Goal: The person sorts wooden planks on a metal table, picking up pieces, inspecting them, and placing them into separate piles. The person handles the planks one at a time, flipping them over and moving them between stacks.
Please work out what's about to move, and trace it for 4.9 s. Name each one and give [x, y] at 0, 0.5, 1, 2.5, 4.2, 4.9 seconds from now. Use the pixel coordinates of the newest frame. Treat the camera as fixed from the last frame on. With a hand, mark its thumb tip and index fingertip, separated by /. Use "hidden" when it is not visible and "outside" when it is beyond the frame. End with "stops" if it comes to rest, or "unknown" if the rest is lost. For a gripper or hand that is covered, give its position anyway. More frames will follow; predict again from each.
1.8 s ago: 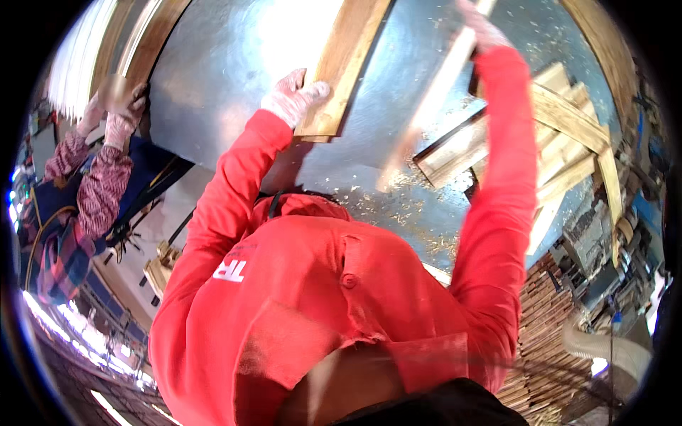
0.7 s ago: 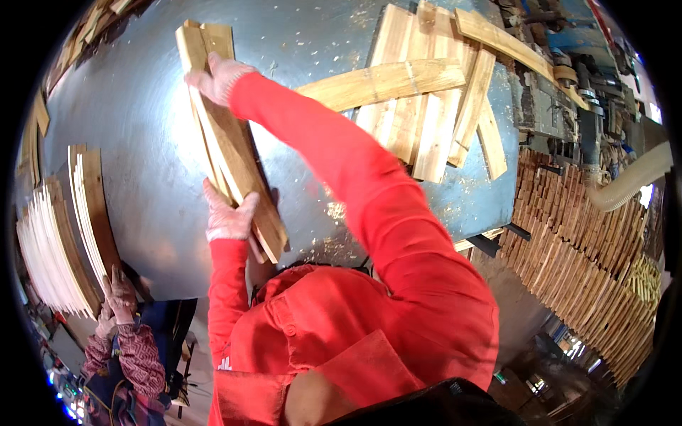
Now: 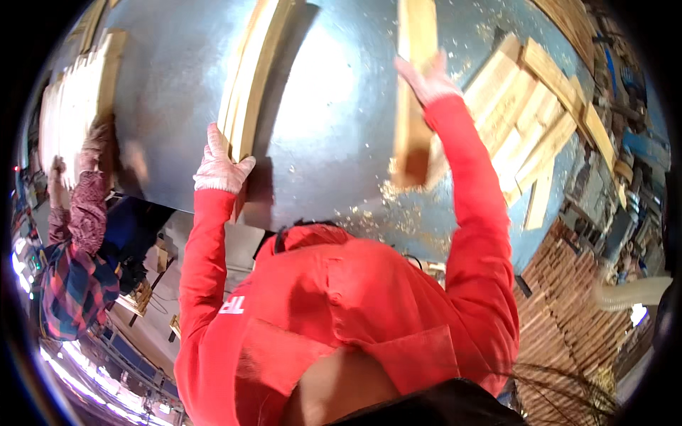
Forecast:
small bundle of wooden planks: [242, 85] [222, 106] [175, 78] [169, 57] stops
long pale wooden plank: [257, 85] [241, 102] [201, 80] [192, 98] stops
tan plank with a cross mark: [416, 91] [370, 80] [374, 64] [217, 112] stops
narrow pale wooden plank: hidden hidden [527, 58] [337, 91] hidden hidden
smooth light wooden plank: hidden hidden hidden hidden [446, 105] [286, 59]
long reddish-tan plank: hidden hidden hidden hidden [553, 59] [496, 29]
left hand: [247, 155]/[211, 124] [226, 156]/[196, 132] [198, 151]/[160, 138] [315, 149]/[376, 153] [182, 29]/[184, 28] [270, 154]/[257, 139]
right hand: [399, 68]/[447, 55] [408, 65]/[430, 44] [371, 80]/[338, 62] [375, 12]/[305, 6] [453, 141]/[443, 128] [510, 59]/[524, 28]

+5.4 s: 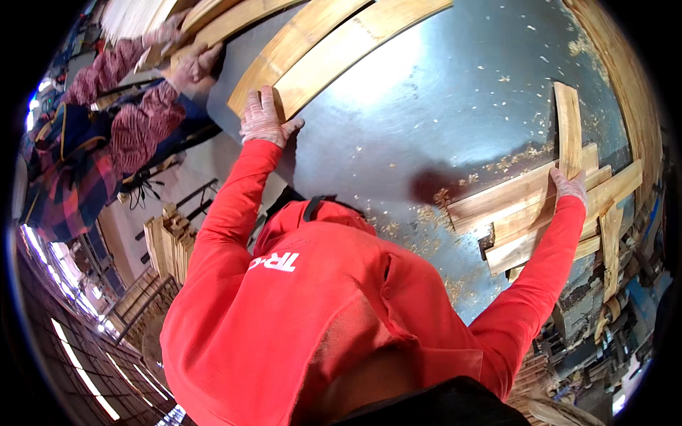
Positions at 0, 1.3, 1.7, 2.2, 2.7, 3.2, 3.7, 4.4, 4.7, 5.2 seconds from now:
golden plank with cross marks: [293, 45] [293, 45] [305, 58] [390, 76] [400, 78] [333, 38] [318, 41] [342, 22] [319, 34] [319, 34]
smooth light wooden plank: [352, 48] [200, 18] hidden hidden hidden hidden hidden hidden hidden hidden
long reddish-tan plank: [569, 133] [439, 132] [425, 143] [399, 115] [404, 99] [336, 46] [326, 44] [347, 31] [326, 39] [326, 39]
long cream wooden plank: [511, 192] [511, 192] [511, 192] [511, 192] [451, 127] [356, 56] [341, 47] [362, 42] [320, 89] [320, 89]
wide plank with dark cracks: hidden hidden hidden hidden [601, 209] [594, 169] [557, 107] hidden hidden hidden
long knotty wooden plank: hidden hidden hidden hidden hidden hidden [616, 215] [600, 230] [493, 153] [604, 179]
loose bunch of wooden planks: [538, 224] [538, 224] [538, 224] [538, 224] [538, 224] [538, 224] [538, 224] [538, 224] [538, 224] [522, 212]
left hand: [297, 121]/[268, 88] outside [298, 88]/[286, 70] [389, 109]/[381, 102] [392, 110]/[380, 86] [320, 104]/[301, 72] [301, 110]/[284, 82] [345, 97]/[335, 59] [454, 145]/[452, 135] [616, 157]/[608, 137]
right hand: [553, 170]/[581, 170] [467, 124]/[435, 111] [426, 162]/[431, 149] [455, 162]/[497, 172] [391, 169]/[398, 155] [559, 138]/[594, 125] [477, 69]/[457, 52] [536, 165]/[546, 179] [537, 204]/[550, 209] [568, 238]/[569, 247]

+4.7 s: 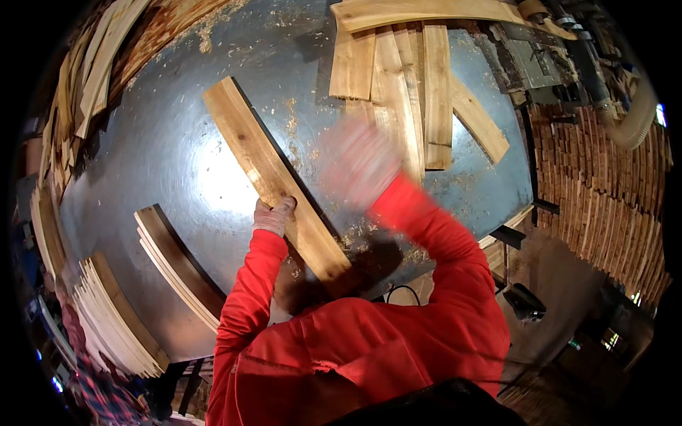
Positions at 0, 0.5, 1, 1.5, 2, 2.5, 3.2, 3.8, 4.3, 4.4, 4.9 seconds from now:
golden plank with cross marks: [166, 274] [166, 274] [166, 274] [166, 274] [166, 274] [166, 274] [166, 274] [186, 302] [167, 295] [163, 296] [152, 313]
long reddish-tan plank: [174, 269] [174, 269] [174, 269] [174, 269] [174, 269] [174, 269] [174, 269] [191, 297] [171, 288] [166, 289] [157, 309]
long cream wooden plank: [183, 263] [183, 263] [183, 263] [183, 263] [183, 263] [183, 263] [183, 263] [193, 300] [169, 289] [164, 291] hidden
long knotty wooden plank: [275, 181] [320, 35] [302, 144] [217, 258] [225, 260] [225, 260] [225, 260] [225, 260] [225, 260] hidden hidden
short wide tan plank: [354, 53] [354, 53] [354, 53] [276, 148] [270, 210] [163, 309] [184, 300] [180, 319] [160, 309] [156, 310] [144, 325]
pale rough-ended plank: hidden hidden hidden [253, 157] [260, 172] [268, 187] [243, 212] [232, 214] [190, 241] [180, 258] [163, 299]
loose bunch of wooden planks: [407, 96] [398, 118] [371, 160] [346, 158] stops
left hand: [282, 197]/[277, 191] [313, 3]/[301, 9] [285, 138]/[284, 145] [197, 238]/[195, 248] [284, 245]/[288, 234] [195, 323]/[191, 316] [221, 324]/[215, 322] [226, 330]/[204, 331] [221, 332]/[199, 332] [223, 332]/[196, 332] [197, 346]/[188, 327]
right hand: [355, 127]/[369, 105] [433, 70]/[451, 67] [372, 121]/[397, 93] [274, 202]/[291, 149] [290, 230]/[290, 183] [279, 231]/[280, 184] [281, 248]/[273, 219] [272, 252]/[267, 224] [225, 296]/[219, 276] [217, 304]/[212, 291] [192, 289]/[182, 260]

